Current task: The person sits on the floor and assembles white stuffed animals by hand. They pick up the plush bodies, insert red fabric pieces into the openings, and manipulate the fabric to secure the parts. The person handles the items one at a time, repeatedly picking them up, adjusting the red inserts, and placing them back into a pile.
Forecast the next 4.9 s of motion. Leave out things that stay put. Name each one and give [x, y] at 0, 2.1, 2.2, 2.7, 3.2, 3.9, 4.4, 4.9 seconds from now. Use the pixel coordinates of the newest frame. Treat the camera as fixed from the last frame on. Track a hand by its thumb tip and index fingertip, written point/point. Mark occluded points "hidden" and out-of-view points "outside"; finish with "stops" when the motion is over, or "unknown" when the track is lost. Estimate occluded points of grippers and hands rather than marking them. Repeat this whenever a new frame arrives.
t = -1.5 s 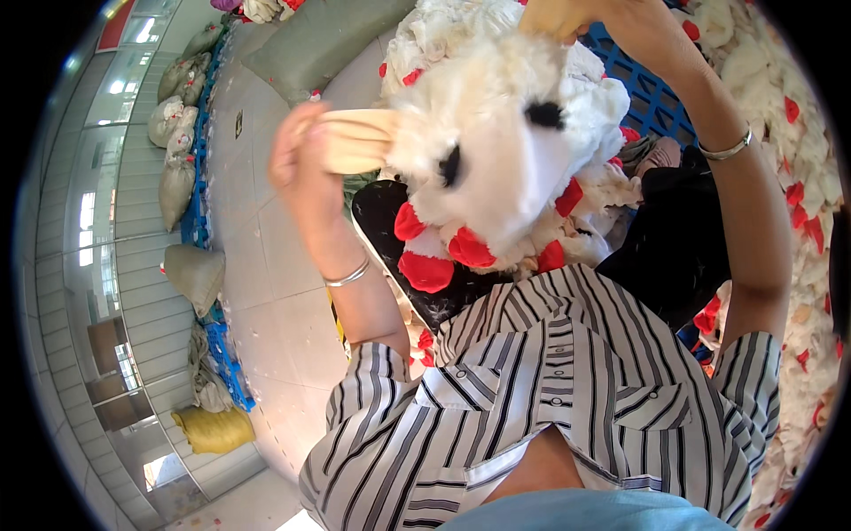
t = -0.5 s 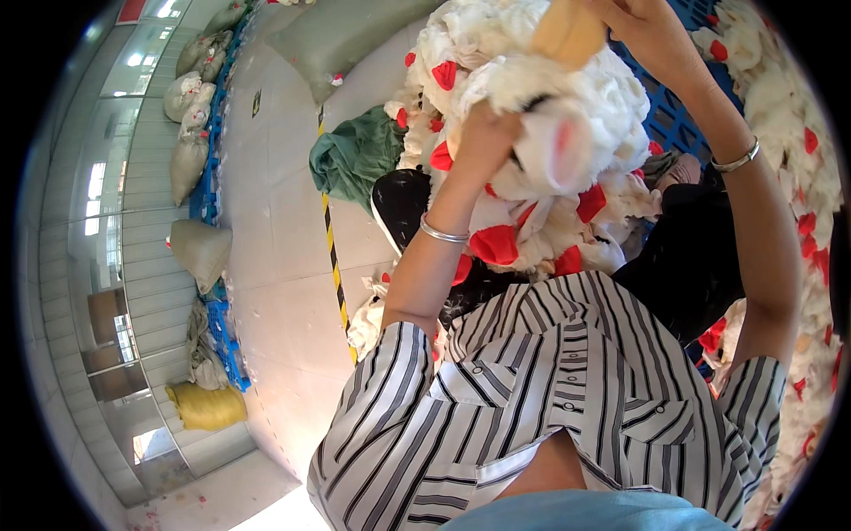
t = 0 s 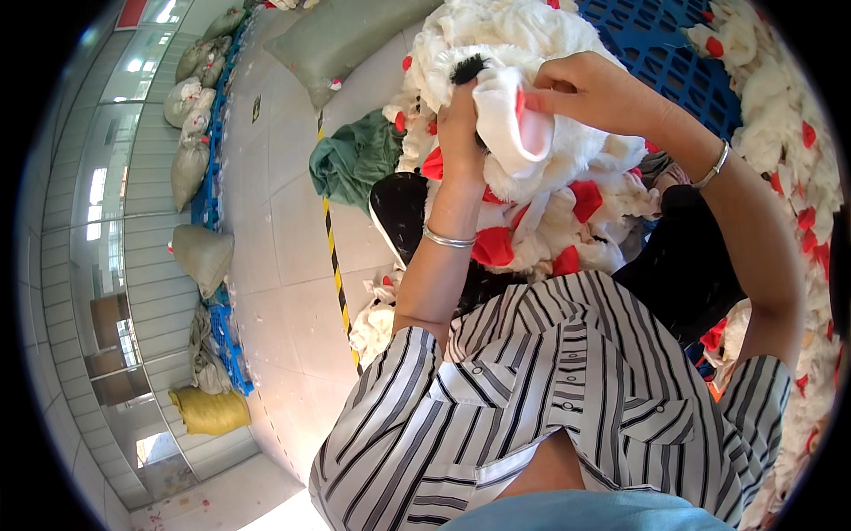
white plush lamb skin with red feet: [519, 119] [529, 164] [531, 166] [524, 178] [540, 175] [541, 171] [549, 168] [553, 172]
left hand: [467, 80]/[488, 75] [487, 114]/[489, 112] [485, 128]/[491, 127] [476, 131]/[473, 124] [506, 128]/[504, 112] [512, 104]/[510, 93] [508, 91]/[515, 88] [522, 97]/[523, 93]
right hand: [534, 97]/[539, 88] [569, 170]/[580, 154] [572, 176]/[582, 159] [516, 133]/[507, 104] [556, 105]/[555, 96] [562, 85]/[564, 68] [544, 105]/[565, 98] [542, 88]/[549, 87]

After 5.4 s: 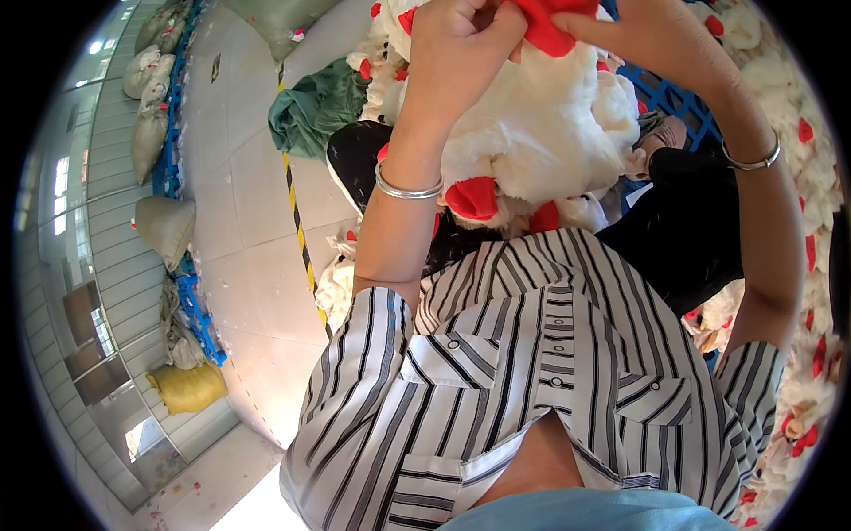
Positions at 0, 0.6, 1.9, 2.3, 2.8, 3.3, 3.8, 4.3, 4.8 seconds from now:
white plush lamb skin with red feet: [532, 113] [541, 73] [535, 128] [512, 66] [512, 139] hidden hidden hidden hidden
white plush lamb skin with red feet: hidden hidden hidden hidden hidden [509, 135] [532, 92] [497, 90] [515, 75]
left hand: [521, 12]/[529, 3] [358, 71]/[354, 55] [171, 85]/[181, 50] [462, 35]/[465, 26] [548, 247]/[552, 227] [490, 146]/[505, 138] [521, 162]/[541, 154] [462, 79]/[468, 50] [500, 113]/[490, 72]
right hand: [569, 1]/outside outside unknown

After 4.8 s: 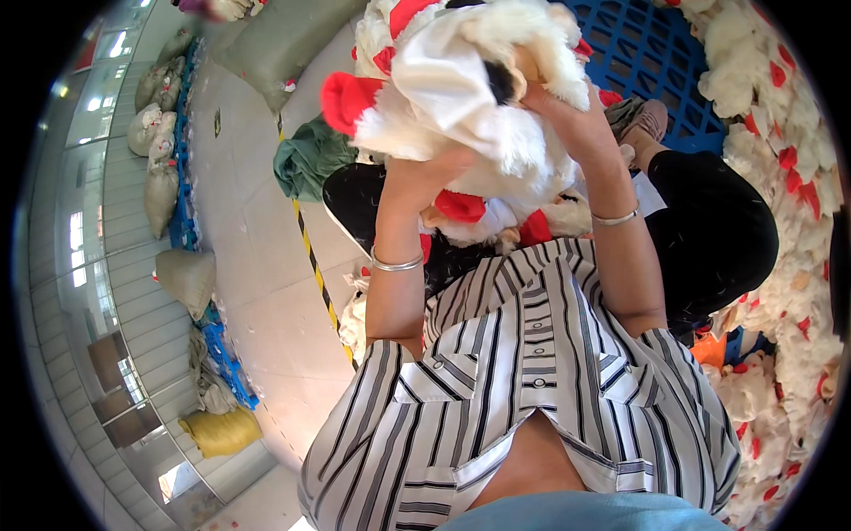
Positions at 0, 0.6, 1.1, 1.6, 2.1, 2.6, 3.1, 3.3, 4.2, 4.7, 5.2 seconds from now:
white plush lamb skin with red feet: [465, 100] [489, 137] [447, 140] [449, 149] [475, 129] [477, 131] [489, 137] [510, 172] [488, 148] [477, 144] [466, 144]
left hand: [456, 138]/[446, 101] [463, 112]/[446, 68] [390, 103]/[392, 63] [320, 115]/[321, 87] [271, 160]/[265, 146] [312, 158]/[317, 166] [466, 126]/[456, 98] [528, 159]/[529, 143] [459, 115]/[468, 102] [425, 97]/[441, 99] [394, 102]/[415, 92]
right hand: [516, 88]/[514, 62] [508, 106]/[510, 79] [459, 135]/[469, 86] [502, 126]/[484, 106] [634, 47]/[615, 27] [670, 46]/[650, 28] [566, 52]/[551, 40] [616, 40]/[609, 33] [507, 76]/[524, 70] [527, 89]/[537, 123] [519, 118]/[517, 120]

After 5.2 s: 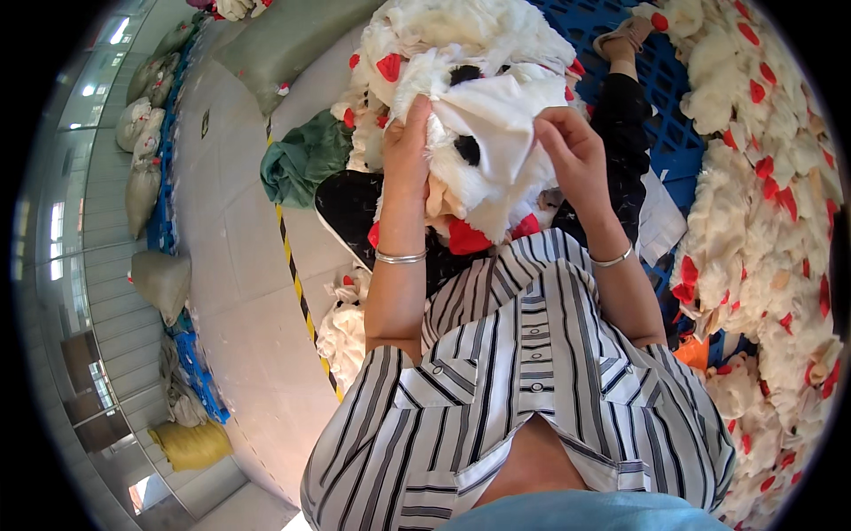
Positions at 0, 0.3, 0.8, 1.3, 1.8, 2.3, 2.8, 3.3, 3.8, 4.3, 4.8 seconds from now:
white plush lamb skin with red feet: [485, 146] [491, 143] [486, 144] [463, 85] [482, 99] [484, 105] [485, 97] [484, 123] [482, 161] [726, 45] hidden
white plush lamb skin with red feet: hidden hidden hidden hidden hidden hidden hidden hidden hidden [459, 192] [478, 192]
left hand: [420, 98]/[437, 93] [434, 103]/[452, 102] [441, 113]/[443, 107] outside [472, 154]/[447, 133] [256, 144]/[261, 130] [250, 11]/[262, 6] [491, 167]/[496, 177] [445, 161]/[448, 139] [427, 173]/[441, 155] [428, 159]/[435, 111]
right hand: [537, 125]/[532, 128] [523, 149]/[530, 121] [523, 155]/[515, 179] outside [541, 126]/[539, 125] [621, 99]/[618, 96] outside [513, 151]/[512, 151] [568, 113]/[561, 130] [750, 66]/[736, 51] [481, 177]/[484, 165]

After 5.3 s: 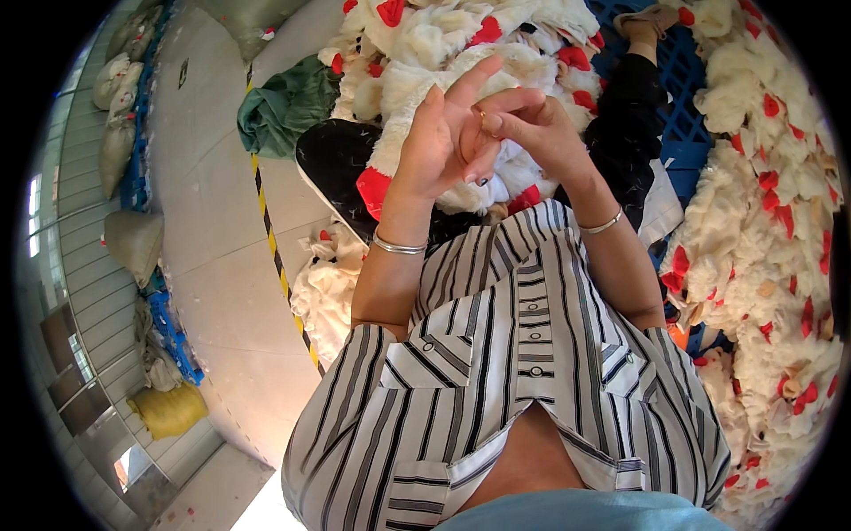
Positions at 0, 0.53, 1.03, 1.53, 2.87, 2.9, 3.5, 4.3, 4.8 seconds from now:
white plush lamb skin with red feet: [465, 126] [465, 126] [465, 126] [465, 126] [478, 112] [494, 121] [544, 113] [521, 78] [548, 118]
left hand: [424, 78]/[499, 60] [424, 82]/[513, 72] [429, 86]/[524, 85] [443, 94]/[529, 96] [470, 156]/[462, 117] [474, 170]/[470, 127] [517, 151]/[506, 98] [496, 69]/[493, 47] [531, 139]/[525, 147]
right hand: [490, 122]/[479, 113] [493, 128]/[490, 125] [492, 137]/[490, 134] [496, 134]/[490, 133] [563, 104]/[541, 91] [563, 102]/[540, 90] [606, 101]/[574, 81] [590, 118]/[559, 117] [623, 102]/[597, 73]

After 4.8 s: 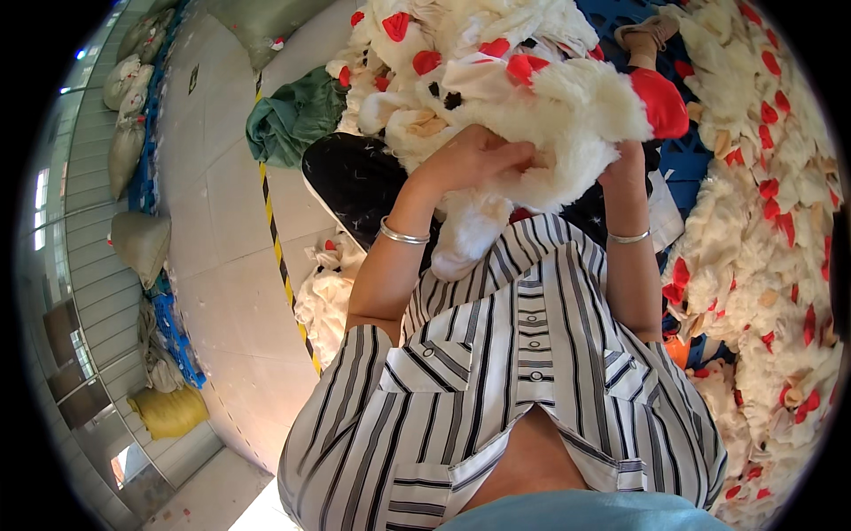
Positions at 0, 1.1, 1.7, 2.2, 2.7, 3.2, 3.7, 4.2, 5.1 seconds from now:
white plush lamb skin with red feet: [545, 133] [499, 130] [493, 149] [516, 157] [493, 139] [523, 88] [498, 129] [507, 128] [528, 155]
left hand: [528, 154]/[524, 162] [280, 57]/[328, 35] [349, 137]/[354, 133] [507, 126]/[507, 113] [472, 74]/[486, 74] outside [454, 97]/[451, 97] [480, 89]/[484, 76] [544, 84]/[548, 81]
right hand: [617, 116]/[593, 87] [708, 57]/[688, 51] [656, 52]/[642, 40] outside/[605, 1] [519, 128]/[516, 127] [688, 65]/[663, 49] [562, 132]/[552, 95] [573, 82]/[571, 70] [556, 89]/[560, 92]

